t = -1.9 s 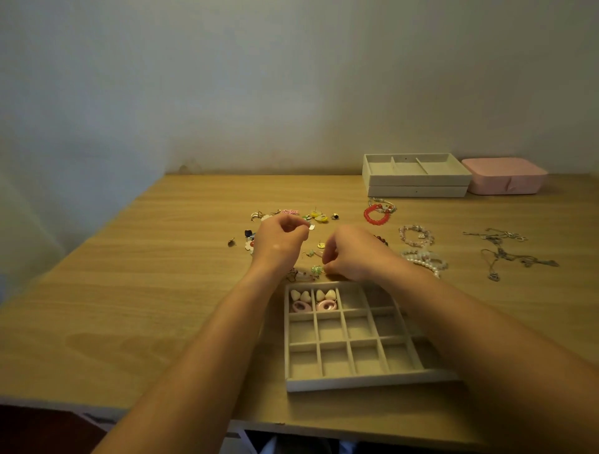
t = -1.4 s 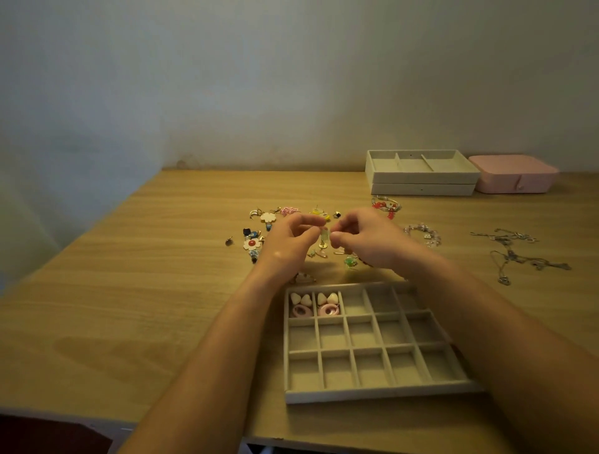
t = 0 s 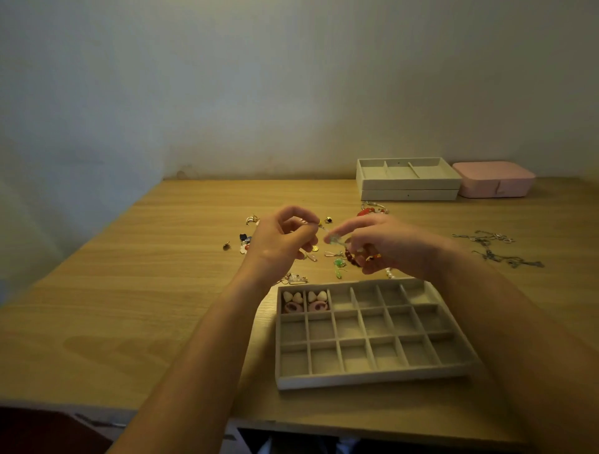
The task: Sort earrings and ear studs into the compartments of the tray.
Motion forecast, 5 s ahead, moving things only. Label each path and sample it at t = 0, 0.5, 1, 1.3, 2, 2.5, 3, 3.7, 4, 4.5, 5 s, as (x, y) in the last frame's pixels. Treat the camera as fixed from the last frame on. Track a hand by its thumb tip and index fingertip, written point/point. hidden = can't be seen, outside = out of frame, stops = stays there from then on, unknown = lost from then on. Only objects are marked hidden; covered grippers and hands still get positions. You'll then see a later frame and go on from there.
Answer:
green dangling earring: (335, 241) (342, 247) (340, 268) (339, 278) (340, 294) (343, 300) stops
left hand: (313, 226)/(318, 223) (327, 226)/(330, 222) (322, 250)/(330, 252) (331, 264)/(338, 267) (332, 279)/(339, 273) (333, 281)/(337, 269) (338, 282)/(338, 272) (331, 273)/(332, 267) (335, 281)/(334, 272) (347, 288)/(334, 274) (326, 273)/(325, 267)
right hand: (344, 245)/(326, 242) (344, 249)/(338, 257) (342, 274)/(344, 274) (342, 285)/(346, 291) (338, 294)/(341, 291) (342, 291)/(345, 298) (339, 294)/(340, 295) (343, 298)/(342, 300) (354, 291)/(339, 302) (359, 278)/(341, 291) (357, 283)/(338, 295)

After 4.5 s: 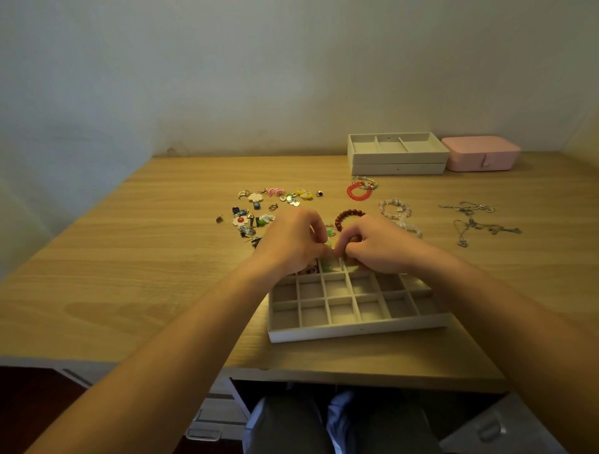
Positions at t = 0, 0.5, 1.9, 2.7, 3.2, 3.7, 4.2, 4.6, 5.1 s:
green dangling earring: (330, 233) (330, 233) (330, 233) (328, 220) (326, 211) (329, 208) (343, 222) (336, 223) (348, 223)
left hand: (335, 253)/(323, 240) (316, 239)/(315, 234) (305, 227)/(315, 225) (307, 211)/(315, 205) (326, 221)/(329, 209) (322, 210)/(323, 204) (333, 205)/(326, 192) (327, 199)/(337, 195) (335, 195)/(340, 189)
right hand: (347, 244)/(330, 256) (345, 249)/(327, 260) (347, 220)/(335, 228) (323, 230)/(318, 228) (329, 207)/(326, 199) (344, 211)/(336, 202) (348, 228)/(324, 226) (344, 209)/(328, 210) (335, 204)/(326, 208)

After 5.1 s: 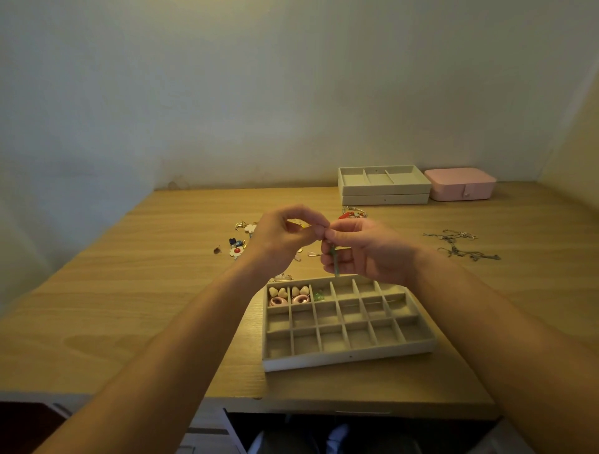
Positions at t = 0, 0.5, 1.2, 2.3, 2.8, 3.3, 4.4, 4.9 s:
green dangling earring: (334, 256) (336, 249) (324, 252) (329, 286) (326, 288) (330, 286) (327, 293) (327, 295)
left hand: (323, 230)/(328, 224) (324, 235)/(337, 242) (326, 260)/(315, 252) (317, 289)/(324, 281) (305, 295)/(321, 286) (312, 288)/(325, 289) (306, 287)/(325, 291) (307, 290)/(327, 289)
right hand: (323, 239)/(315, 241) (320, 224)/(320, 227) (321, 229)/(320, 230) (323, 276)/(326, 264) (319, 275)/(322, 266) (329, 271)/(332, 261) (340, 274)/(321, 271) (342, 276)/(321, 273)

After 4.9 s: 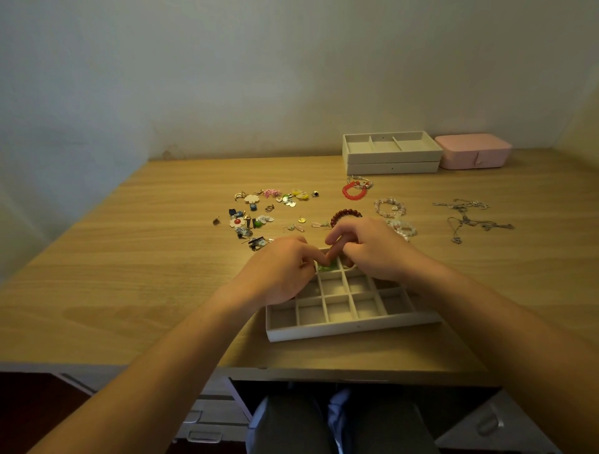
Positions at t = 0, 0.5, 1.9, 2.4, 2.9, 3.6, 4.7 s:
small pearl hook earring: (318, 226) (318, 226) hidden (324, 189) (340, 192) (356, 201) (366, 225)
left hand: (311, 260)/(332, 259) (296, 249)/(301, 237) (292, 192)/(300, 187) (313, 185)/(326, 196) (329, 200)/(331, 193) (357, 198)/(355, 179) (365, 236)/(365, 225)
right hand: (348, 246)/(325, 243) (345, 251)/(321, 244) (310, 218)/(302, 214) (321, 176)/(317, 175) (350, 182)/(347, 181) (361, 198)/(354, 193) (374, 209)/(366, 208)

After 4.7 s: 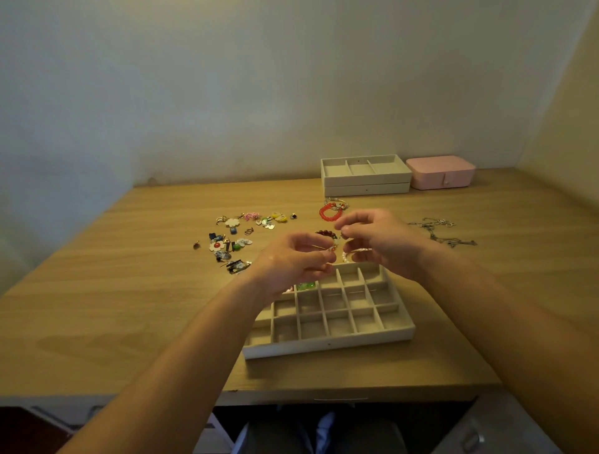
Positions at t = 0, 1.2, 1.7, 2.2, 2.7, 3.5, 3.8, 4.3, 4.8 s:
small pearl hook earring: (334, 247) (333, 275) (332, 279) stops
small pearl hook earring: (273, 249) (273, 249) (273, 249) (273, 249) (273, 249) (273, 249) (274, 245) (295, 222) (314, 222)
left hand: (332, 258)/(332, 247) (323, 277)/(327, 274) (321, 275)/(332, 275) (314, 269)/(328, 275) (315, 272)/(331, 279) (271, 244)/(277, 236) (275, 241)/(274, 238) (297, 227)/(298, 222) (305, 220)/(308, 211)
right hand: (341, 232)/(334, 231) (327, 262)/(324, 261) (323, 269)/(322, 265) (328, 255)/(322, 256) (338, 267)/(325, 278) (303, 225)/(289, 226) (300, 219)/(289, 223) (298, 227)/(296, 219) (327, 228)/(319, 225)

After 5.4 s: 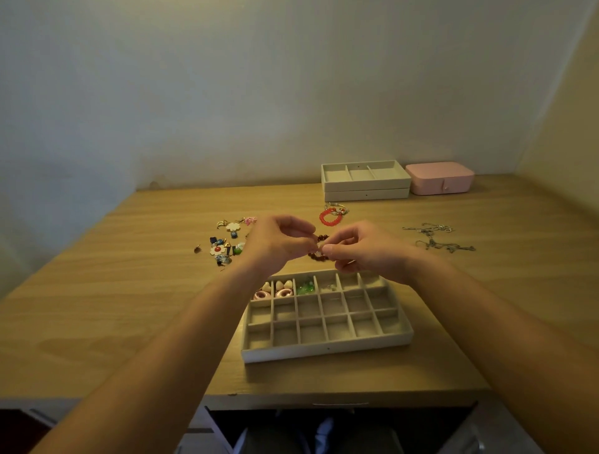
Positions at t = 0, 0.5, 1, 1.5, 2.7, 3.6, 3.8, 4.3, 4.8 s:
small pearl hook earring: (318, 251) (326, 275) (327, 281) (327, 281) (327, 286) (321, 289) stops
left hand: (316, 246)/(314, 231) (321, 262)/(322, 253) (325, 273)/(329, 266) (324, 274)/(328, 267) (312, 277)/(331, 277) (309, 271)/(321, 268) (301, 278)/(303, 264) (254, 269)/(266, 268) (254, 224)/(265, 220)
right hand: (322, 253)/(318, 253) (332, 274)/(327, 273) (331, 284)/(324, 282) (334, 279)/(326, 280) (337, 278)/(324, 285) (341, 266)/(332, 271) (345, 264)/(338, 258) (309, 265)/(307, 270) (281, 240)/(274, 235)

